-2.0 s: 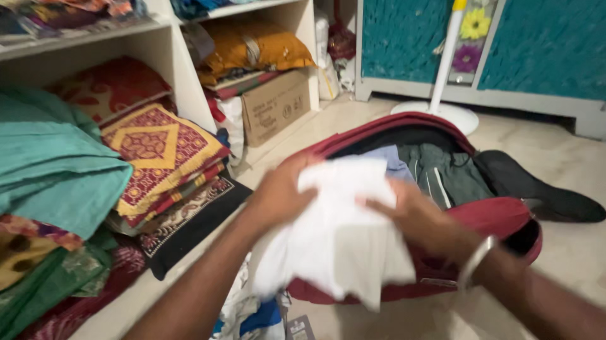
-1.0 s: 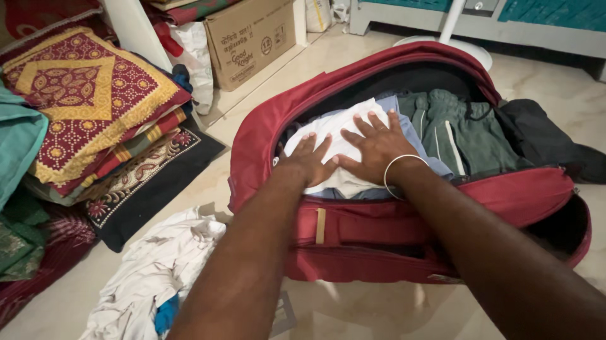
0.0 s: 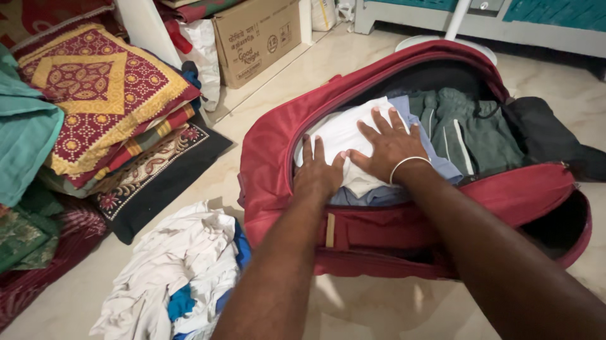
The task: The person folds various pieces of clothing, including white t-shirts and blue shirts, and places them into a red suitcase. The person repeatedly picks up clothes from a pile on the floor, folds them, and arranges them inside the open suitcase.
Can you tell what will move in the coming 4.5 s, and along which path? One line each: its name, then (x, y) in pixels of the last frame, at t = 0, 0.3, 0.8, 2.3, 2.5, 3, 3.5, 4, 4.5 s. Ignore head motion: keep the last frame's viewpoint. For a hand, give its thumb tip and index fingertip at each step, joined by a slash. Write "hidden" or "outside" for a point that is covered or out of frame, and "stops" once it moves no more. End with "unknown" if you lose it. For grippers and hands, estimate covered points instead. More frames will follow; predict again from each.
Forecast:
folded white garment: (345, 144) (345, 142) (348, 140) (352, 148) (351, 145) (354, 140) (361, 144) stops
off-white "Don't Quit" t-shirt: (166, 264) (166, 264) (166, 264) (166, 264) (166, 264) (166, 264) (160, 257) (163, 255) (136, 272)
left hand: (343, 153)/(315, 137) (344, 162)/(315, 143) (341, 166)/(318, 145) (360, 214)/(329, 145) (355, 202)/(329, 152) (330, 215)/(327, 217) (142, 291)/(139, 262) (142, 294)/(136, 269) (25, 264)/(11, 255)
right hand: (348, 155)/(360, 120) (349, 155)/(360, 119) (350, 152)/(365, 122) (357, 206)/(365, 130) (353, 202)/(366, 129) (369, 179)/(372, 146) (205, 229)/(206, 222) (182, 271)/(190, 264) (103, 204)/(129, 198)

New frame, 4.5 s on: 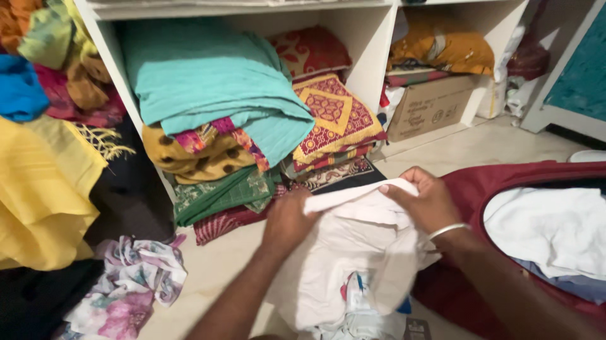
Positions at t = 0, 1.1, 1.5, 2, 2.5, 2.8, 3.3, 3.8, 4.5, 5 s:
off-white "Don't Quit" t-shirt: (348, 246) (372, 170) (363, 209) (358, 224) (347, 213) (334, 228) (357, 267) (358, 229) (384, 200) (405, 245)
left hand: (319, 208)/(311, 200) (240, 115)/(245, 102) (256, 151)/(252, 137) (238, 149)/(239, 150) (196, 99)/(216, 113) (231, 150)/(250, 142) (241, 285)/(253, 255) (221, 189)/(220, 171) (255, 162)/(245, 154) (297, 211)/(344, 215)
right hand: (383, 191)/(394, 193) (581, 75)/(559, 91) (567, 89)/(547, 105) (541, 158)/(543, 173) (591, 93)/(559, 115) (494, 195)/(415, 216) (444, 229)/(426, 222) (515, 158)/(500, 157) (547, 134)/(536, 156) (525, 196)/(527, 194)

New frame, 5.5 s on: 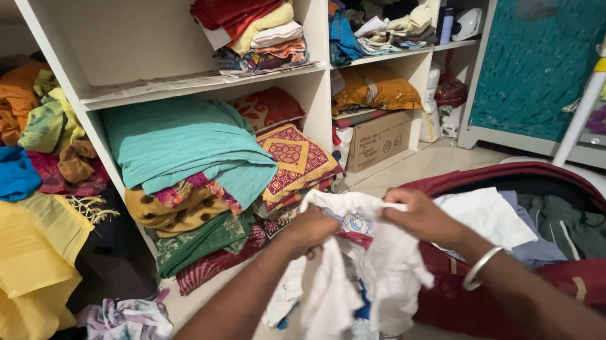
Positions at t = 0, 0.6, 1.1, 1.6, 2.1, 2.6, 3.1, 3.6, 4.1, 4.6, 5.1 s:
off-white "Don't Quit" t-shirt: (360, 255) (392, 283) (454, 240) (545, 206) (544, 210) (542, 233) (536, 234) (546, 232) (549, 229) (549, 239) (546, 243)
left hand: (338, 226)/(330, 232) (367, 250)/(354, 205) (408, 175)/(404, 174) (567, 155)/(584, 141) (576, 253)/(566, 227) (552, 243)/(545, 227) (545, 265)/(536, 225) (549, 292)/(556, 233) (535, 301)/(558, 255) (543, 232)/(514, 196) (524, 231)/(493, 190)
right hand: (378, 213)/(387, 218) (395, 237)/(393, 226) (480, 196)/(460, 180) (596, 199)/(589, 193) (572, 225)/(579, 210) (546, 235)/(558, 224) (538, 254)/(550, 224) (563, 297)/(557, 237) (568, 302)/(564, 236) (555, 239)/(569, 229) (546, 232)/(571, 220)

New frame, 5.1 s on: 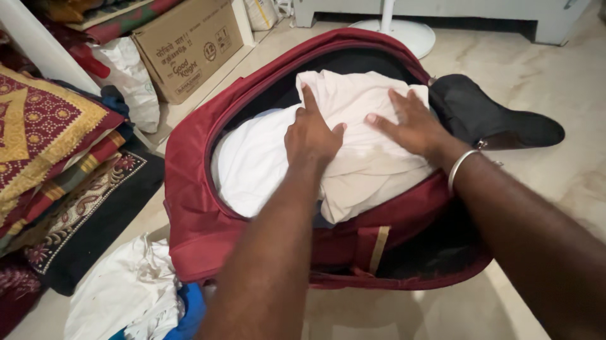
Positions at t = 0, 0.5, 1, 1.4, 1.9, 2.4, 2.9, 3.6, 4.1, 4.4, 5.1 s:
off-white "Don't Quit" t-shirt: (365, 140) (361, 140) (364, 138) (365, 140) (359, 133) (354, 132) (234, 189) stops
white t-shirt: (125, 288) (125, 288) (125, 288) (125, 288) (125, 288) (125, 288) (125, 288) (100, 307) (86, 321) (73, 307) (40, 309)
left hand: (344, 128)/(302, 83) (351, 140)/(344, 104) (359, 147)/(338, 109) (366, 157)/(338, 115) (354, 210)/(335, 138) (328, 204)/(315, 162) (169, 307)/(179, 277) outside/(81, 336) outside outside outside
right hand: (367, 121)/(392, 92) (365, 129)/(391, 91) (368, 181)/(376, 108) (368, 183)/(374, 110) (371, 193)/(375, 119) (342, 183)/(352, 139) (207, 265)/(208, 219) (160, 291)/(164, 268) (97, 258)/(100, 246) (167, 292)/(170, 268) (7, 197)/(2, 188)

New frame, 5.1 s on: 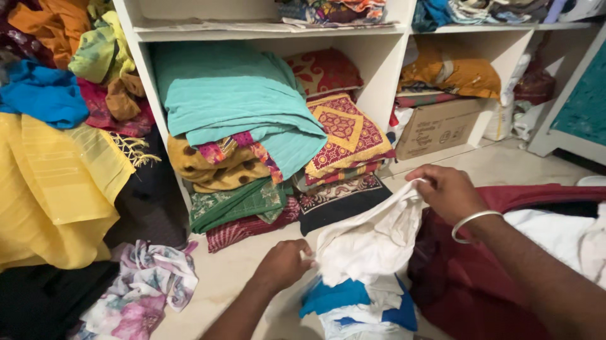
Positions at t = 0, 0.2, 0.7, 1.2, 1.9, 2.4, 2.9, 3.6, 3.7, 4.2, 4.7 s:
white t-shirt: (371, 241) (375, 238) (401, 247) (365, 281) (371, 251) (396, 275) (369, 262) (385, 249) (384, 254) (384, 148) (340, 243)
left hand: (315, 266)/(309, 257) (364, 264)/(346, 241) (368, 289)/(366, 254) (363, 216)/(367, 221) (312, 159)/(312, 153) (431, 248)/(405, 182) (401, 193)/(384, 188) (341, 145)/(332, 147) (330, 130)/(319, 130) (250, 94)/(252, 79) (234, 206)/(245, 186)
right hand: (419, 182)/(413, 176) (404, 169)/(398, 163) (461, 124)/(448, 119) (391, 252)/(385, 211) (417, 231)/(424, 227) (406, 182)/(405, 179) (431, 173)/(410, 173) (425, 190)/(424, 188) (413, 234)/(426, 219) (525, 135)/(532, 113) (460, 216)/(448, 209)

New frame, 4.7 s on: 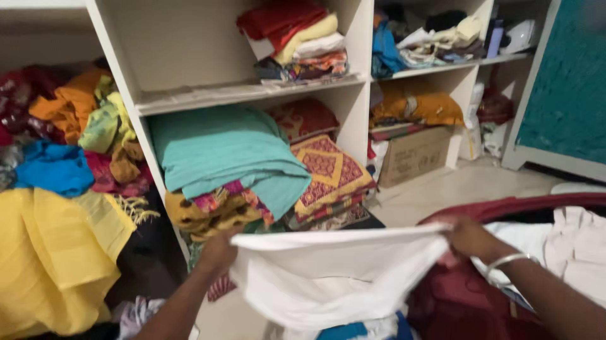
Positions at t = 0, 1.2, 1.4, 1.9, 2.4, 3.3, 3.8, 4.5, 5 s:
white t-shirt: (336, 274) (346, 198) (347, 218) (343, 256) (361, 314) (362, 266) (372, 283) (385, 240) (392, 249)
left hand: (231, 244)/(241, 225) (213, 155)/(222, 143) (220, 199)/(223, 172) (276, 213)/(309, 217) (279, 290)/(311, 292) (245, 219)/(272, 222) (273, 220)/(263, 221) (383, 206)/(394, 196) (363, 199)/(359, 170)
right hand: (442, 237)/(432, 231) (506, 142)/(496, 138) (497, 166)/(502, 158) (443, 246)/(405, 260) (421, 283)/(409, 282) (474, 208)/(462, 207) (468, 226)/(457, 212) (381, 178)/(379, 183) (402, 181)/(390, 174)

